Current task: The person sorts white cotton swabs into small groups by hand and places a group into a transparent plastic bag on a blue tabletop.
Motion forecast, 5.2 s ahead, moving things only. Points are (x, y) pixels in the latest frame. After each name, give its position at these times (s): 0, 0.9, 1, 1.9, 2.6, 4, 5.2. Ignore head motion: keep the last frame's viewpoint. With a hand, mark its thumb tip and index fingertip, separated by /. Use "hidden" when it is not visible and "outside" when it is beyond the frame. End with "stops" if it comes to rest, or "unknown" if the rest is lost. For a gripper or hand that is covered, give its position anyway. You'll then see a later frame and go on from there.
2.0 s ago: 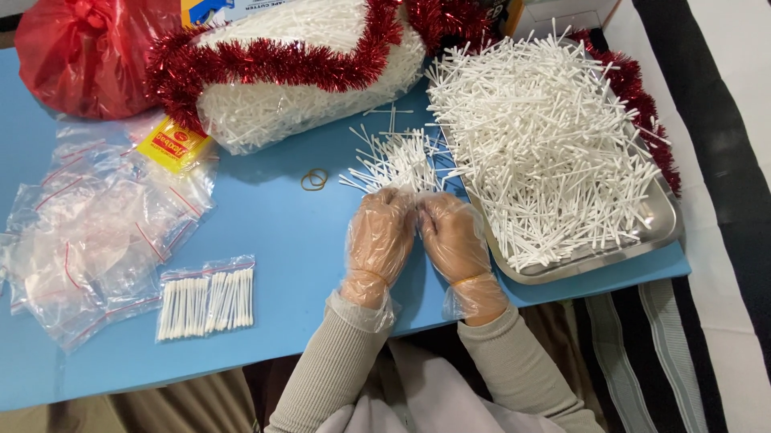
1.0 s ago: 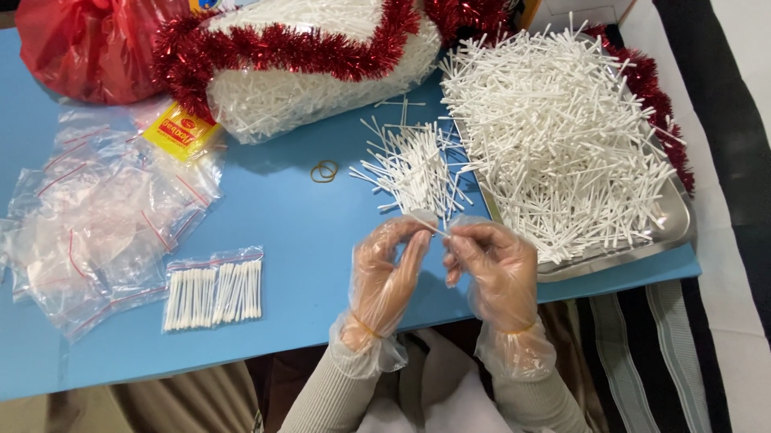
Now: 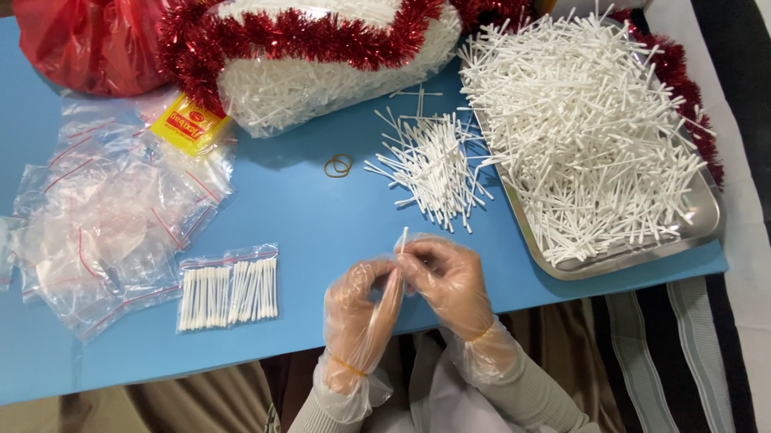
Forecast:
white cotton swab: (401, 250) (371, 257) stops
white cotton swab: hidden hidden (470, 190) (445, 263) (377, 253) (369, 259) (369, 259)
white cotton swab: hidden hidden hidden hidden hidden (468, 210) (399, 268)
left hand: (402, 270)/(403, 265) (380, 260)/(369, 282) (389, 251)/(383, 272) (430, 280)/(440, 279) (369, 271)/(366, 259) (450, 235)/(440, 208) (353, 272)/(352, 255)
right hand: (396, 259)/(396, 258) (466, 200)/(463, 219) (473, 209)/(462, 227) (433, 274)/(433, 276) (374, 255)/(380, 275) (461, 226)/(465, 235) (395, 259)/(393, 252)

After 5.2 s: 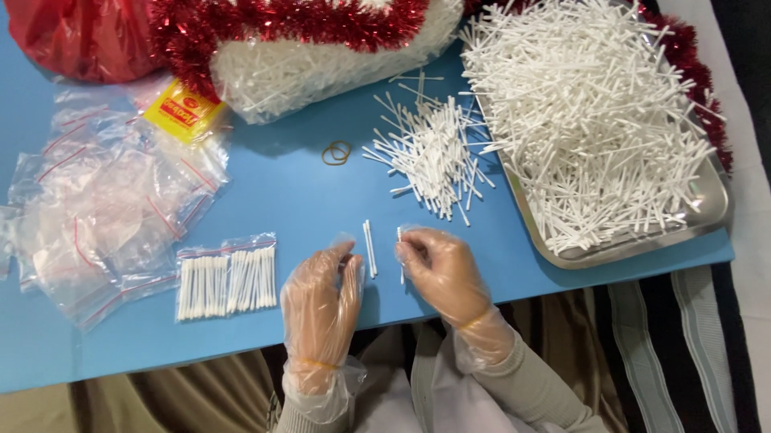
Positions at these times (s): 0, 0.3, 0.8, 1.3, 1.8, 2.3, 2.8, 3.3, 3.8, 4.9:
white cotton swab: (401, 255) (377, 245) (380, 239) (380, 239) (380, 239) (380, 239) (380, 239) hidden hidden hidden
white cotton swab: hidden hidden hidden hidden (477, 210) (469, 248) (408, 247) (371, 242) (366, 247) (366, 247)
left hand: (355, 258)/(353, 242) (366, 268)/(346, 242) (380, 271)/(354, 242) (459, 245)/(448, 213) (447, 224)/(446, 184) (468, 257)/(475, 282) (365, 262)/(357, 239) (371, 268)/(352, 240) (378, 276)/(353, 243) (465, 236)/(447, 204)
right hand: (397, 246)/(395, 239) (375, 236)/(374, 227) (401, 244)/(400, 242) (466, 214)/(475, 219) (485, 224)/(482, 228) (463, 256)/(458, 252) (408, 240)/(412, 254) (370, 240)/(371, 236) (370, 261)/(366, 255) (471, 220)/(474, 243)

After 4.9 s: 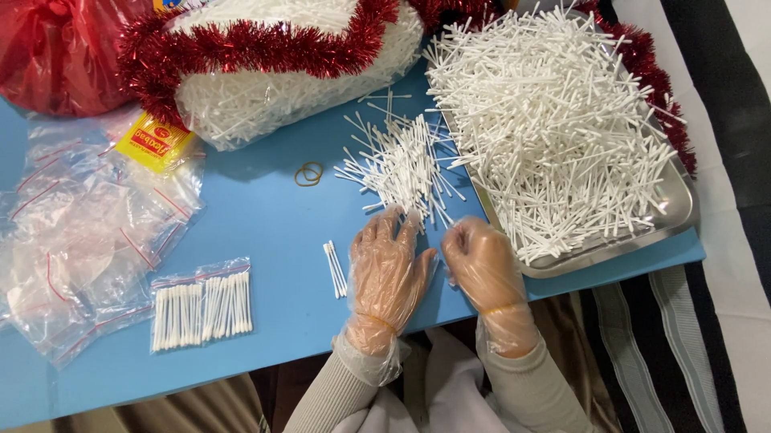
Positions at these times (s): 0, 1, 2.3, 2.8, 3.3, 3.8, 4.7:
white cotton swab: (445, 220) (402, 271) (334, 263) (334, 263) (334, 263) (334, 263) hidden
white cotton swab: hidden hidden hidden hidden (428, 241) (376, 278) (334, 261)
left hand: (435, 250)/(417, 219) (382, 308)/(378, 281) (345, 290)/(325, 259) (433, 258)/(412, 218) (423, 251)/(409, 218) (376, 292)/(372, 278) (317, 271)/(308, 259)
right hand: (440, 233)/(444, 256) (399, 264)/(397, 268) (417, 243)/(416, 240) (443, 220)/(448, 225) (439, 255)/(435, 261) (381, 294)/(379, 295) (331, 276)/(327, 269)

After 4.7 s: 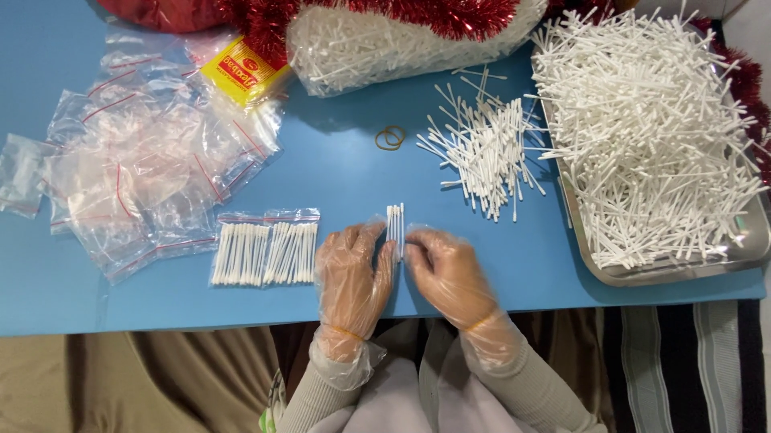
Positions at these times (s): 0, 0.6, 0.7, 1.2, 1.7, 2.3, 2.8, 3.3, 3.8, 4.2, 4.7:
white cotton swab: hidden hidden hidden hidden (501, 246) (474, 275) (416, 235) (407, 231) stops
left hand: (392, 239)/(383, 226) (497, 236)/(488, 199) (499, 234)/(489, 200) (501, 231)/(493, 198) (490, 242)/(513, 202) (441, 285)/(461, 257) (376, 247)/(369, 237) (389, 242)/(384, 229) (498, 236)/(491, 190) (499, 242)/(493, 197) (495, 242)/(509, 205)
right hand: (400, 247)/(396, 239) (503, 205)/(510, 215) (505, 208)/(511, 222) (504, 219)/(517, 226) (505, 256)/(497, 266) (467, 281)/(467, 283) (413, 235)/(415, 227) (443, 238)/(436, 232) (491, 206)/(501, 211) (500, 215)/(508, 226) (535, 249)/(528, 250)

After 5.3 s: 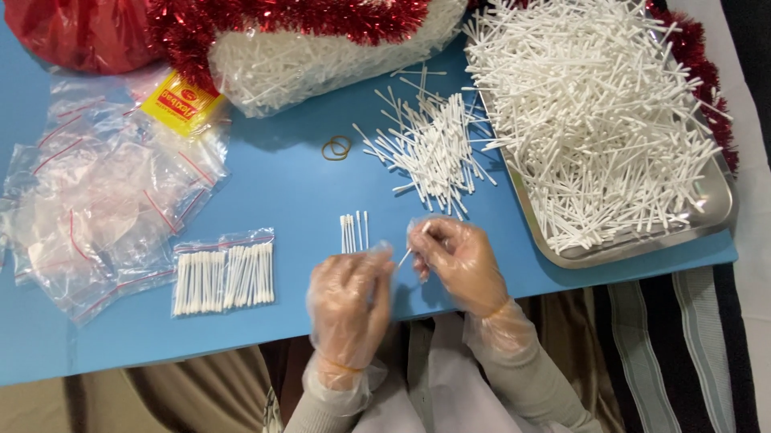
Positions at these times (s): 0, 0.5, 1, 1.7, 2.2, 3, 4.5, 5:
white cotton swab: (413, 245) (373, 231) (363, 236) (363, 236) (363, 236) (363, 236) hidden hidden
white cotton swab: hidden hidden hidden (468, 201) (472, 235) (398, 248) (368, 231) (368, 231)
white cotton swab: hidden hidden hidden hidden hidden hidden (473, 210) (477, 246)
left hand: (386, 262)/(389, 249) (335, 244)/(333, 243) (358, 241)/(354, 232) (457, 234)/(446, 201) (459, 231)/(463, 208) (361, 272)/(351, 243) (451, 221)/(454, 193) (458, 250)/(467, 241)
right hand: (409, 234)/(415, 252) (366, 226)/(372, 226) (418, 226)/(418, 227) (466, 205)/(470, 207) (480, 236)/(481, 244) (397, 246)/(395, 261) (483, 223)/(484, 224) (494, 246)/(497, 239)

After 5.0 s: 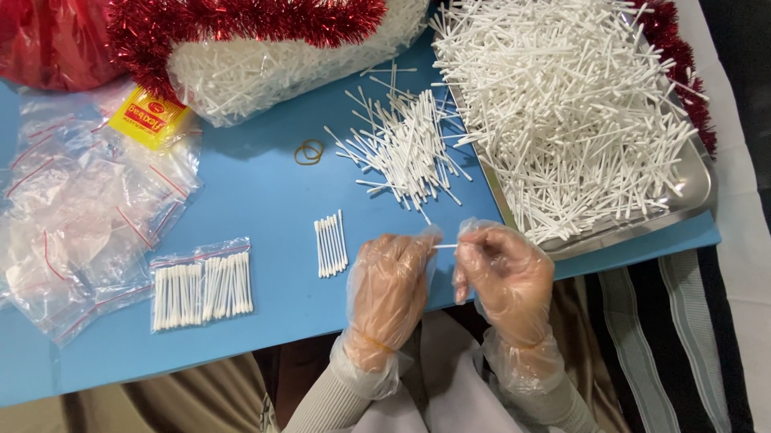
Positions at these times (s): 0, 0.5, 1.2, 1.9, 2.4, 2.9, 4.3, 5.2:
white cotton swab: (446, 247) (388, 253) (342, 237) hidden hidden hidden hidden hidden
left hand: (429, 252)/(438, 242) (368, 273)/(363, 243) (311, 256)/(306, 245) (311, 257)/(307, 245) (387, 241)/(381, 225) (416, 220)/(412, 191) (373, 234)/(370, 228) (375, 199)/(382, 197)
right hand: (460, 246)/(463, 240) (378, 254)/(375, 241) (340, 234)/(342, 235) (337, 257)/(337, 254) (422, 217)/(434, 213) (439, 218)/(442, 222) (401, 199)/(400, 196) (409, 194)/(410, 193)

